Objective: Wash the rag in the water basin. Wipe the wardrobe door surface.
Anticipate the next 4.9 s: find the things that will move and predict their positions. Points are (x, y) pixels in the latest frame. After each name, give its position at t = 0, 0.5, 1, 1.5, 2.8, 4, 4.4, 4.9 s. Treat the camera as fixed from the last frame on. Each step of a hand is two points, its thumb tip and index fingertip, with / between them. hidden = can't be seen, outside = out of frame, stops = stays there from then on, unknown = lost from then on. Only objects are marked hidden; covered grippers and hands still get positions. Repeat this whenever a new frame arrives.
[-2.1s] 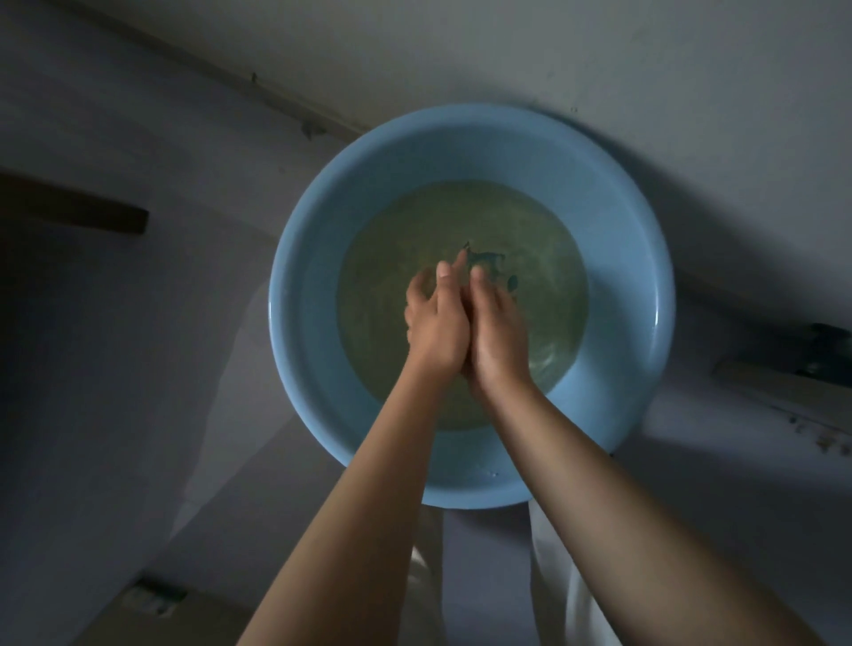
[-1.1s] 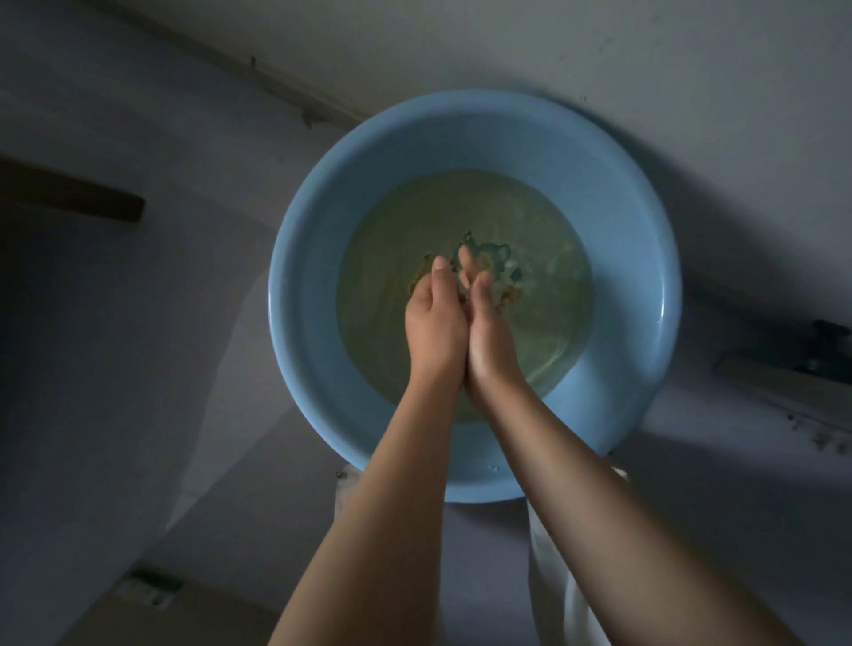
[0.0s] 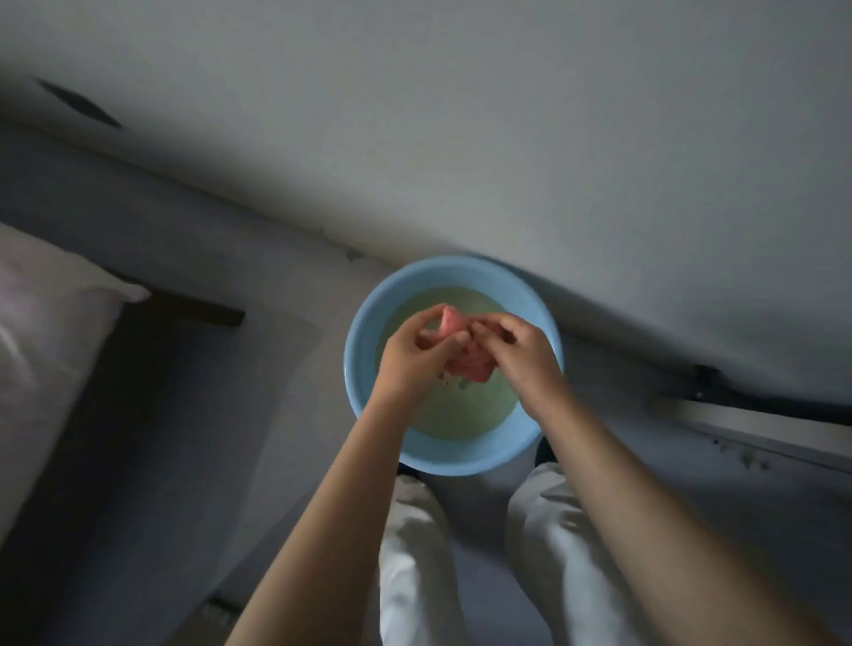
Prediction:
pink and green rag: (466, 349) outside hidden hidden hidden hidden hidden hidden
right hand: (471, 324)/(465, 319) outside unknown

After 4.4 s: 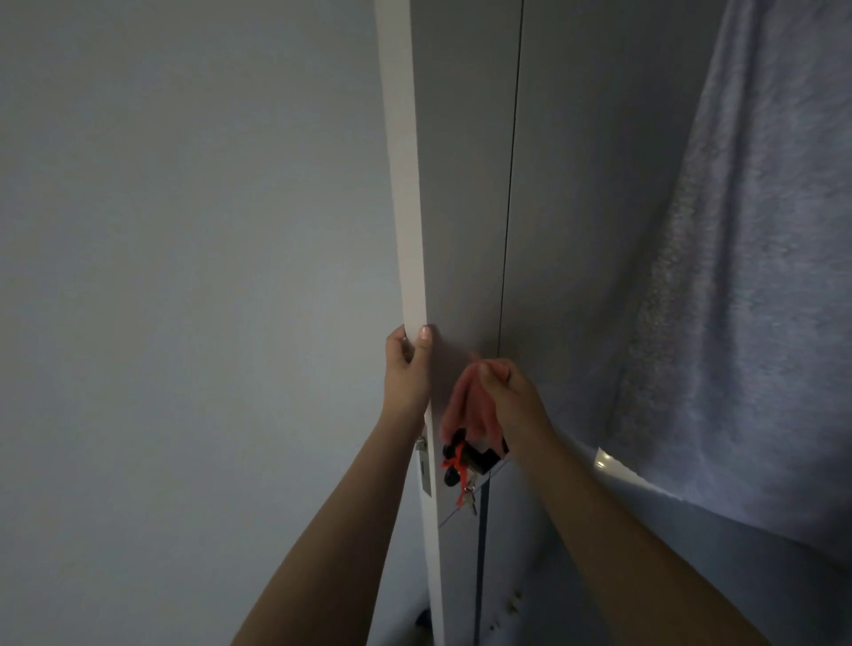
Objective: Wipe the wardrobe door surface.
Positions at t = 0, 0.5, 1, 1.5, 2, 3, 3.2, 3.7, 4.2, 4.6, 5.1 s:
pink and green rag: (474, 406) (652, 492) outside outside outside outside outside outside outside outside outside
white door with black handle: (519, 293) (625, 325) outside outside outside outside stops
left hand: (425, 327)/(418, 325) (639, 409)/(600, 396) outside outside outside outside outside outside outside outside outside
right hand: (476, 362)/(471, 368) (660, 425)/(640, 419) outside outside outside outside outside outside outside outside outside

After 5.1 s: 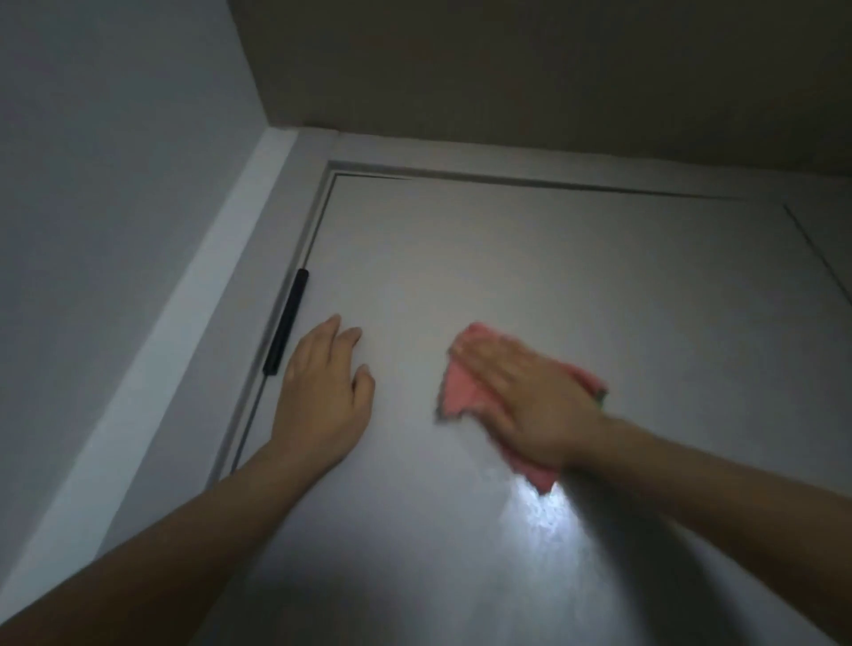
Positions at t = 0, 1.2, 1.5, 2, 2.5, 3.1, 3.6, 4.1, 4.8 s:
pink and green rag: (513, 402) (482, 390) (617, 329) (757, 376) (822, 390) outside outside outside (775, 429)
left hand: (360, 366)/(352, 333) (356, 366)/(330, 329) (429, 380)/(410, 337) (604, 393)/(569, 352) (696, 381)/(640, 358) (749, 407)/(639, 343) (750, 408)/(638, 344) (749, 407)/(641, 342) (624, 442)/(580, 396)
right hand: (469, 396)/(465, 345) (443, 380)/(451, 334) (581, 303)/(607, 280) (715, 346)/(705, 340) (785, 361)/(778, 324) outside/(846, 357) outside outside (723, 411)/(700, 365)

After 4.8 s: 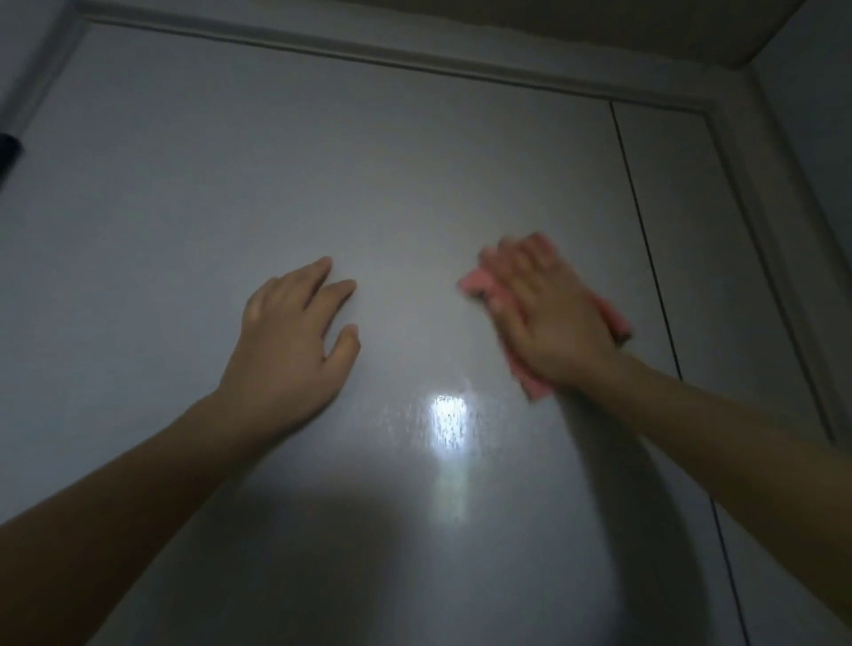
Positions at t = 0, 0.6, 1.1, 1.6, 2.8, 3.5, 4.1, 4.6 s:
pink and green rag: (543, 314) (388, 395) (170, 556) outside (133, 496) (427, 549) (646, 465) (733, 504)
left hand: (353, 324)/(346, 285) (108, 374)/(114, 316) outside/(16, 375) outside outside (164, 581)/(156, 486) (423, 522)/(407, 445) (526, 548)/(487, 471)
right hand: (493, 297)/(491, 254) (321, 385)/(340, 326) (91, 582)/(93, 499) outside (61, 488)/(86, 405) (371, 548)/(360, 479) (609, 434)/(620, 383) (692, 471)/(690, 417)

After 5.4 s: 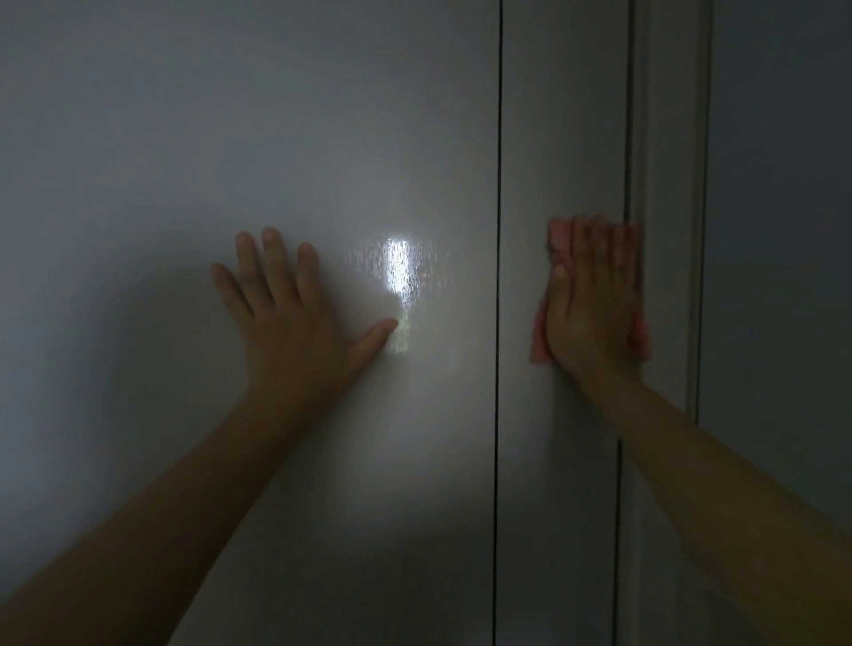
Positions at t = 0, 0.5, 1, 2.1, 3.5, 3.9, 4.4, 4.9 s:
pink and green rag: (592, 290) (505, 322) (440, 343) (132, 393) outside outside outside outside
left hand: (384, 309)/(295, 251) (310, 350)/(259, 286) (241, 387)/(198, 325) outside outside outside outside outside
right hand: (569, 261)/(591, 219) (475, 294)/(497, 247) (393, 322)/(417, 265) (67, 396)/(67, 323) outside outside outside outside/(220, 636)

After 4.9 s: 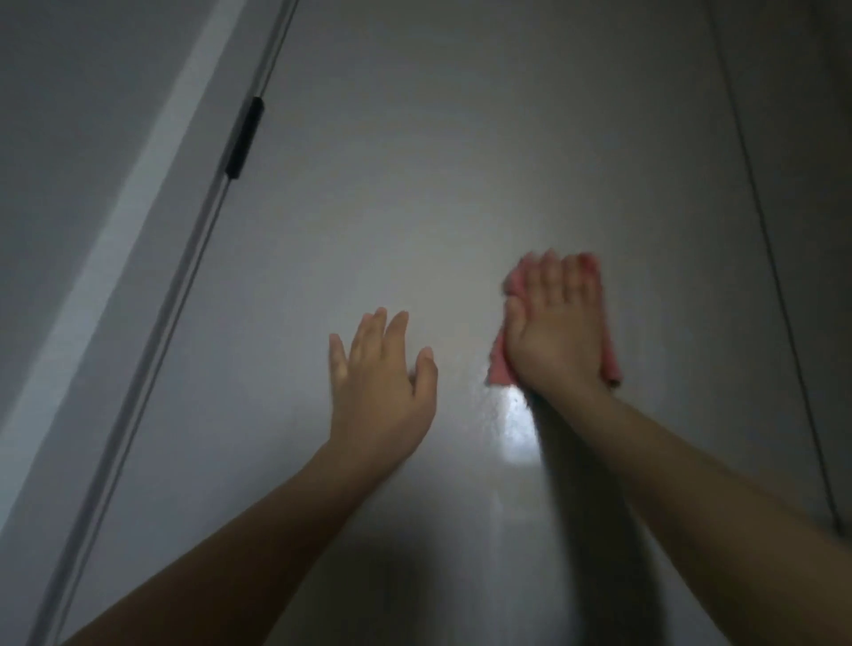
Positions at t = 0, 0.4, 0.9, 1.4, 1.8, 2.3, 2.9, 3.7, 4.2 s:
pink and green rag: (554, 322) (750, 334) (669, 286) (729, 350) (745, 369) (780, 378) (762, 421) outside outside
left hand: (425, 348)/(401, 303) (572, 362)/(546, 311) (576, 354)/(552, 334) (616, 378)/(548, 331) (609, 377)/(544, 325) (613, 378)/(545, 325) (608, 381)/(556, 318) (634, 485)/(576, 405) (526, 501)/(498, 436)
right hand: (516, 299)/(537, 260) (736, 293)/(753, 274) (640, 255)/(662, 219) (693, 316)/(708, 273) (716, 335)/(742, 294) (777, 338)/(847, 339) (747, 375)/(814, 367) (829, 569)/(823, 556) (626, 618)/(634, 539)

